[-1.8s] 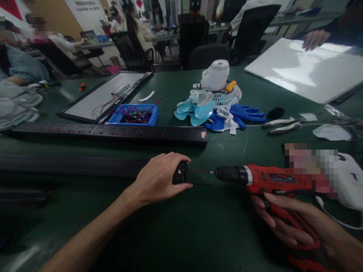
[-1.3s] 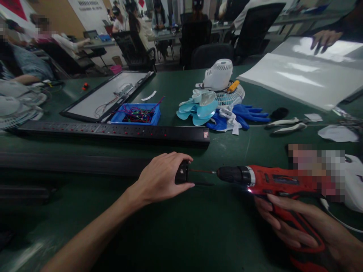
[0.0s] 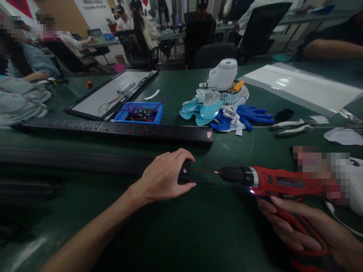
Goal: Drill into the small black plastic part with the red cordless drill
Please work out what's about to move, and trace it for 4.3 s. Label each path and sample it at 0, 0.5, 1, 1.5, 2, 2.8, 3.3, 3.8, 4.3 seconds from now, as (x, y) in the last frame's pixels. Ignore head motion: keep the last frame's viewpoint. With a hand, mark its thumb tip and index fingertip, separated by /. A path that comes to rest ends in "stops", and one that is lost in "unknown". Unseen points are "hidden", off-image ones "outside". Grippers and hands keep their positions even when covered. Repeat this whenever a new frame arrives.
right hand: (269, 195)/(271, 213) (268, 194)/(271, 213) (264, 197)/(271, 215) (265, 198)/(272, 217) (275, 196)/(251, 206) (269, 189)/(250, 210) (263, 203)/(254, 208) (263, 201)/(265, 218) (263, 200)/(275, 221)

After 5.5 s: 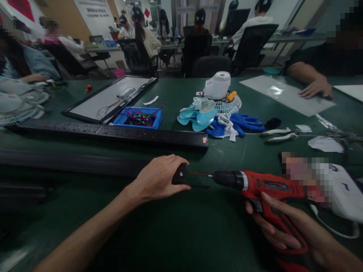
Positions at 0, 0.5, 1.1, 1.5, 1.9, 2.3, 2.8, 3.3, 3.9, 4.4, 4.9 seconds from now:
right hand: (256, 192)/(247, 209) (253, 199)/(258, 218) (252, 198)/(254, 213) (263, 195)/(250, 202) (258, 190)/(248, 206) (255, 199)/(251, 211) (256, 198)/(262, 216) (257, 196)/(263, 213) (258, 195)/(263, 213) (260, 197)/(267, 215) (262, 193)/(244, 196)

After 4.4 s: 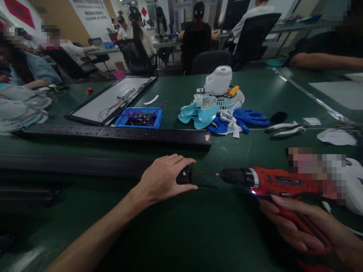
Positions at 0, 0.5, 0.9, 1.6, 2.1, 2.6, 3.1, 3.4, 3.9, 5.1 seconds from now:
red cordless drill: (282, 184) (278, 182) (279, 183) (280, 182) (280, 182) (279, 184) (279, 184) (279, 184) (278, 184) (275, 183)
right hand: (268, 196)/(276, 215) (270, 192)/(251, 196) (269, 192)/(249, 193) (270, 192)/(252, 196) (270, 192)/(254, 196) (267, 195)/(252, 200) (263, 194)/(269, 215) (263, 196)/(271, 216) (262, 196)/(269, 215) (264, 184)/(252, 204)

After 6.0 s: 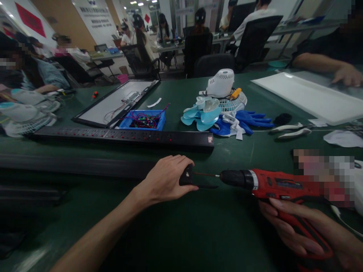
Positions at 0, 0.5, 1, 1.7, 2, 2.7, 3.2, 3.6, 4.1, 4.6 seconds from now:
right hand: (264, 200)/(275, 220) (265, 196)/(270, 215) (265, 197)/(281, 222) (267, 186)/(257, 208) (267, 198)/(257, 210) unknown

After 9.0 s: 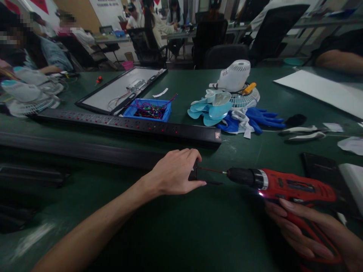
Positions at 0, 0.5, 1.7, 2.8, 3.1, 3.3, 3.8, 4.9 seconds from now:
left hand: (205, 185)/(200, 163) (205, 185)/(201, 163) (204, 183)/(200, 164) (202, 184)/(200, 164) (200, 185)/(199, 162) (198, 184)/(196, 163) (199, 185)/(196, 164) (201, 184)/(196, 162)
right hand: (278, 201)/(284, 220) (276, 200)/(284, 221) (282, 191)/(255, 203) (275, 202)/(258, 208) (277, 204)/(260, 209) (276, 204)/(261, 210) (276, 204)/(262, 209) (275, 198)/(279, 219)

